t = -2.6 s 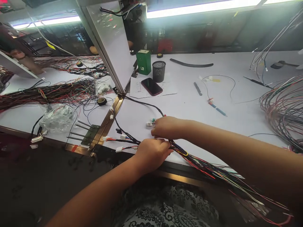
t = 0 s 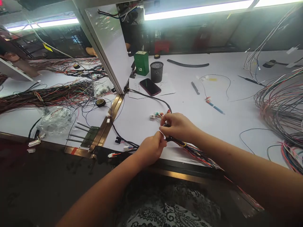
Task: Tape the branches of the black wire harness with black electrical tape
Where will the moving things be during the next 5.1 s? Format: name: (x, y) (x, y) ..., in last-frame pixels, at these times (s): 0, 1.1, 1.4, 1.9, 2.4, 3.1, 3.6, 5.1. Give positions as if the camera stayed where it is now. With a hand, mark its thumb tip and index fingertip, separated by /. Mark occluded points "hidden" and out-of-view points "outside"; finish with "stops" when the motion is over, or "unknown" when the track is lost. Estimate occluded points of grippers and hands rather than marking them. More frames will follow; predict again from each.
black wire harness with colored connectors: (169, 138) (168, 143) (170, 142) (168, 143) (167, 149) (166, 147) stops
black electrical tape roll: (168, 125) (168, 155) (169, 156) (169, 159) (170, 162) (170, 159) (169, 158) (175, 143)
left hand: (164, 141)/(164, 143) (171, 126)/(173, 131) (162, 122)/(165, 124) (173, 138)/(170, 138) (172, 141)/(168, 142) (172, 141)/(169, 143) (175, 147)/(168, 144) (172, 142)/(168, 143)
right hand: (163, 129)/(164, 128) (168, 144)/(168, 148) (164, 142)/(173, 148) (165, 141)/(166, 143) (173, 152)/(169, 157) (174, 152)/(172, 148) (176, 152)/(167, 150) (178, 138)/(173, 136)

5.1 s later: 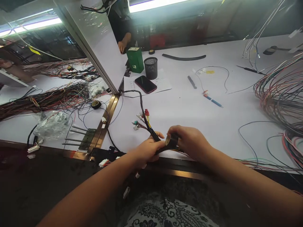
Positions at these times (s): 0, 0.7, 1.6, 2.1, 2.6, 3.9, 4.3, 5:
black wire harness with colored connectors: (161, 145) (167, 149) (162, 144) (167, 150) (167, 146) (168, 149) (168, 150) (162, 141)
black electrical tape roll: (171, 141) (173, 145) (167, 149) hidden hidden (175, 142) (172, 144) (165, 150)
left hand: (168, 141)/(164, 141) (170, 156)/(166, 143) (168, 143)/(166, 142) (176, 154)/(170, 155) (169, 152)/(163, 142) (164, 154)/(171, 141) (168, 151)/(174, 137) (169, 138)/(160, 149)
right hand: (174, 136)/(169, 134) (176, 148)/(169, 143) (173, 145)/(163, 140) (173, 160)/(164, 160) unknown

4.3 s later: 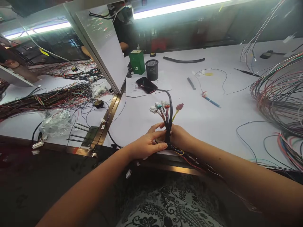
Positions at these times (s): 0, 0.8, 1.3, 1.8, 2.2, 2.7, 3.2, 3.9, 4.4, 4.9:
black wire harness with colored connectors: (168, 145) (162, 137) (163, 141) (169, 149) (173, 141) (175, 153) (173, 152) (176, 142) (171, 142) (168, 142)
black electrical tape roll: (172, 141) (165, 145) (174, 137) (172, 145) (170, 152) (170, 167) (161, 144) (173, 152) (164, 137) (164, 152)
left hand: (167, 146)/(173, 133) (169, 134)/(160, 145) (166, 129)/(167, 134) (163, 150)/(176, 136) (162, 147)/(167, 138) (164, 161)/(168, 165) (167, 154)/(166, 154) (161, 155)/(166, 152) (167, 145)/(165, 145) (164, 138)/(161, 137)
right hand: (165, 138)/(160, 129) (172, 143)/(168, 135) (177, 139)/(173, 134) (173, 150)/(169, 148) (171, 141)/(165, 138) (179, 152)/(172, 151) (174, 151)/(170, 148) (177, 135)/(175, 138) (171, 137)/(168, 139) (168, 139)/(166, 139)

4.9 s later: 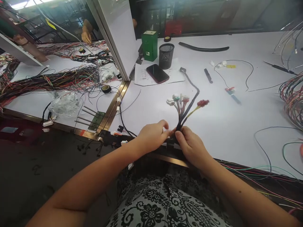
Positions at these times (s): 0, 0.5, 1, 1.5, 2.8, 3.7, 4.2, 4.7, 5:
black wire harness with colored connectors: (176, 136) (175, 129) (175, 131) (168, 139) (166, 130) (158, 139) (147, 131) (149, 132) (148, 136)
black electrical tape roll: (170, 144) (175, 138) (170, 125) hidden (168, 144) (159, 141) (154, 140) (156, 140) (160, 147)
left hand: (172, 131)/(168, 129) (171, 147)/(174, 138) (176, 134)/(170, 130) (172, 137)/(171, 141) (177, 131)/(176, 132) (172, 144)/(171, 141) (158, 134)/(159, 136) (158, 138)/(158, 137) (158, 145)/(160, 140)
right hand: (177, 132)/(173, 133) (177, 124)/(172, 128) (177, 128)/(170, 131) (173, 138)/(167, 134) (178, 155)/(173, 155) (172, 140)/(175, 141) (217, 145)/(221, 146) (219, 130)/(209, 120) (161, 148)/(151, 145)

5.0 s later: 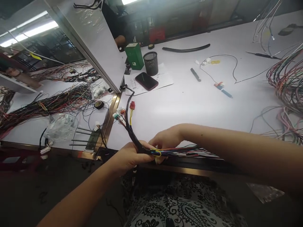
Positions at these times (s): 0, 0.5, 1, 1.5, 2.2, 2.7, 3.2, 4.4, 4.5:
black wire harness with colored connectors: (143, 150) (145, 140) (147, 141) (148, 142) (146, 143) (147, 143) (147, 141) (151, 132) (151, 133)
black electrical tape roll: (158, 159) (158, 150) (156, 152) (159, 146) (164, 137) (159, 148) (161, 137) hidden hidden
left hand: (155, 159)/(156, 151) (148, 134)/(151, 132) (145, 135)/(139, 129) (162, 149)/(160, 143) (155, 148)/(153, 146) (160, 154)/(154, 145) (160, 149)/(158, 149) (167, 130)/(161, 131) (168, 137)/(162, 137)
right hand: (159, 161)/(150, 158) (162, 155)/(154, 156) (160, 144)/(159, 148) (165, 140)/(162, 139) (166, 133)/(156, 131) (182, 143)/(172, 145) (159, 133)/(158, 126) (137, 201)/(133, 191) (158, 144)/(153, 139)

